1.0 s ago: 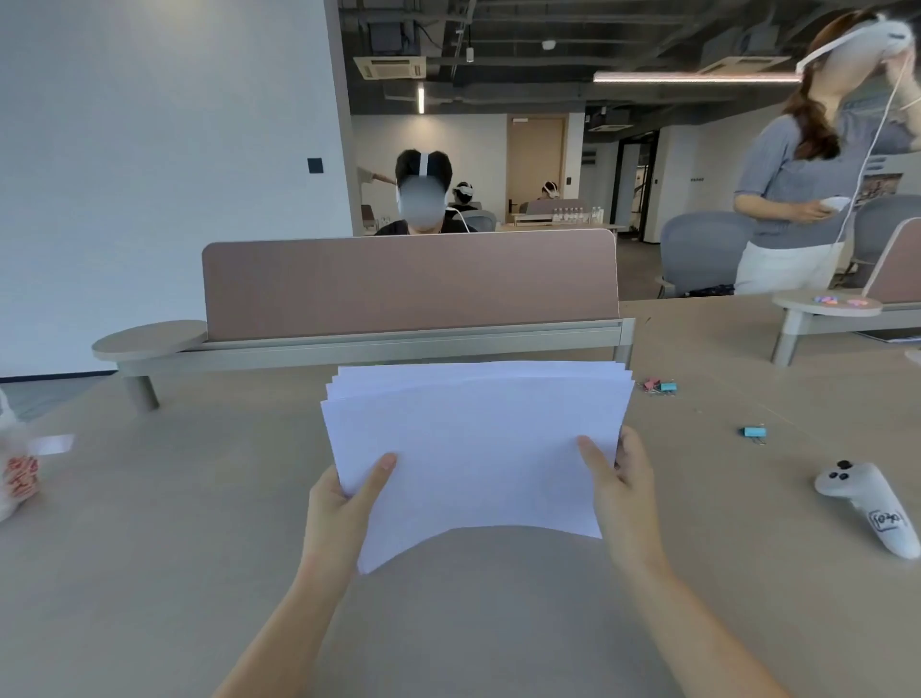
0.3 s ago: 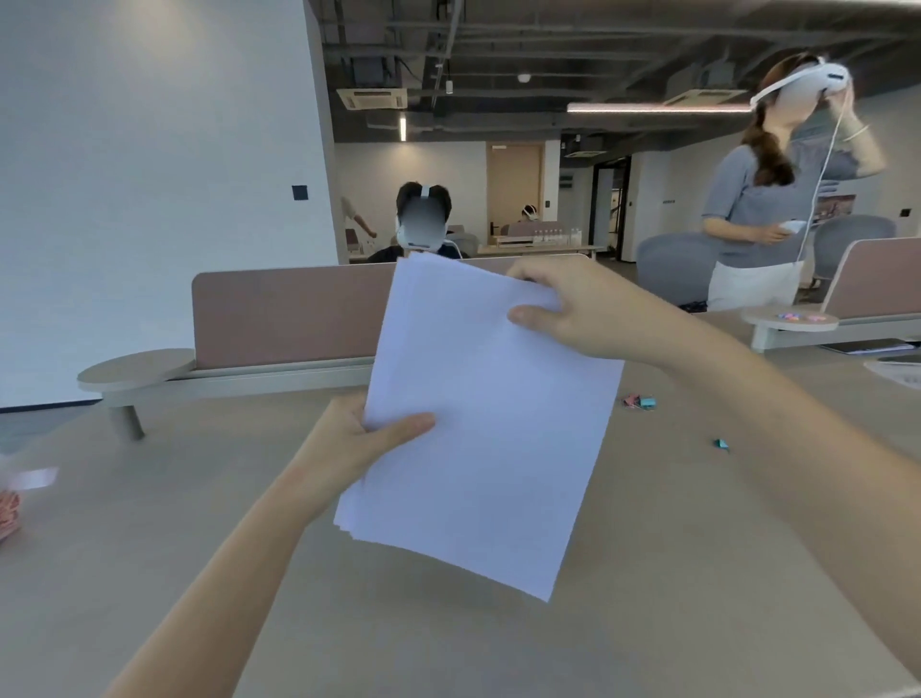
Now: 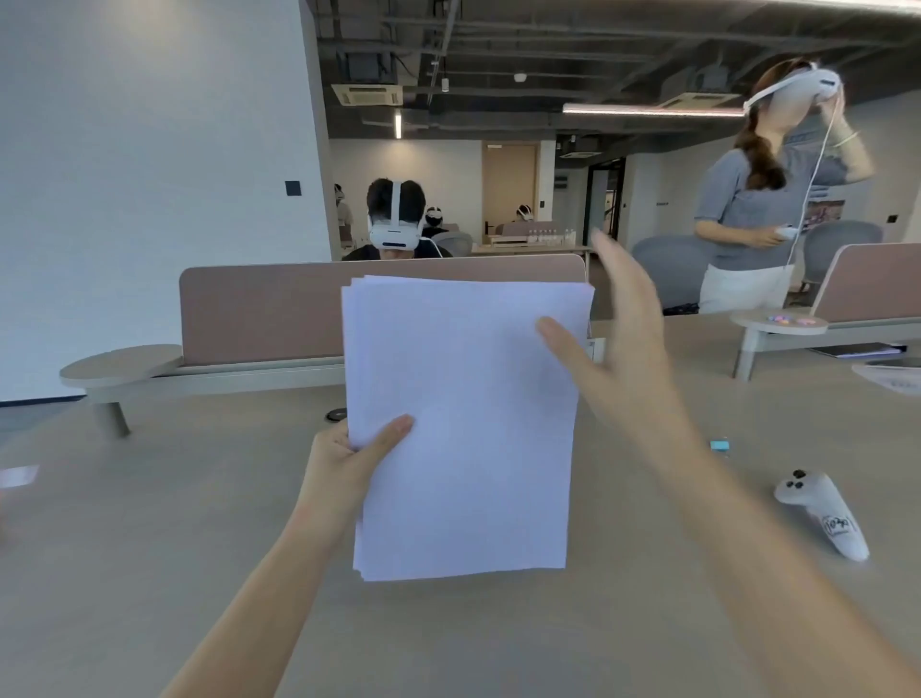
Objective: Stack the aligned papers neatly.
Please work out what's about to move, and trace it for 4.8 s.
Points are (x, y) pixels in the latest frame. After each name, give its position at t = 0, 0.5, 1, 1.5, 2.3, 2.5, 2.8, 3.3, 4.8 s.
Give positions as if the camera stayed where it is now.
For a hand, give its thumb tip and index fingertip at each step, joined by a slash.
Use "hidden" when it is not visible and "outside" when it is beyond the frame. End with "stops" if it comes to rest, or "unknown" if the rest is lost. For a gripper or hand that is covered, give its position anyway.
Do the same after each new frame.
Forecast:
stack of white papers: (465, 427) (471, 447) (480, 442) (477, 421) (471, 449) (467, 455) (460, 468) (467, 465) (545, 430)
left hand: (409, 423)/(413, 425) (422, 456)/(414, 446) (421, 447)/(423, 428) (378, 429)/(354, 392) (385, 429)/(386, 433) (382, 448)/(383, 452) (391, 468)/(391, 487) (393, 479)/(392, 483) (477, 428)/(492, 425)
right hand: (539, 320)/(581, 244) (541, 432)/(534, 425) (546, 442)/(538, 446) (560, 397)/(551, 406) (571, 405)/(583, 371) (570, 430)/(563, 410) (554, 466)/(545, 443) (570, 467)/(558, 447) (627, 412)/(613, 386)

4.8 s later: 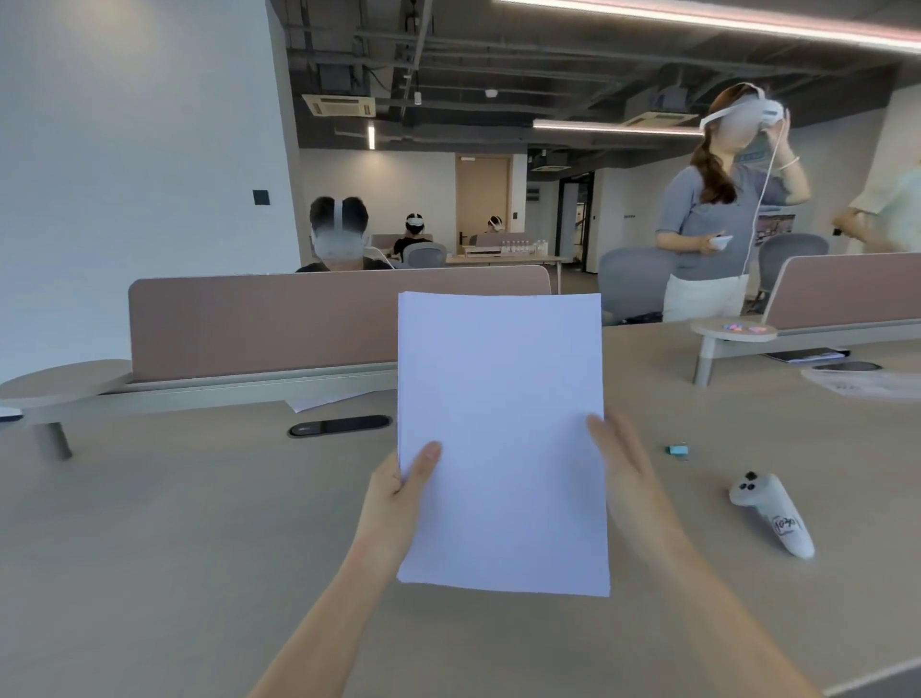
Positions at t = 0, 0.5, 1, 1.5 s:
stack of white papers: (502, 442) (541, 465) (543, 475) (547, 475)
left hand: (435, 442)/(451, 437) (491, 446)/(488, 479) (487, 469)/(489, 482) (478, 464)/(475, 472)
right hand: (581, 422)/(567, 396) (599, 446)/(583, 443) (587, 441)/(594, 451) (593, 434)/(597, 446)

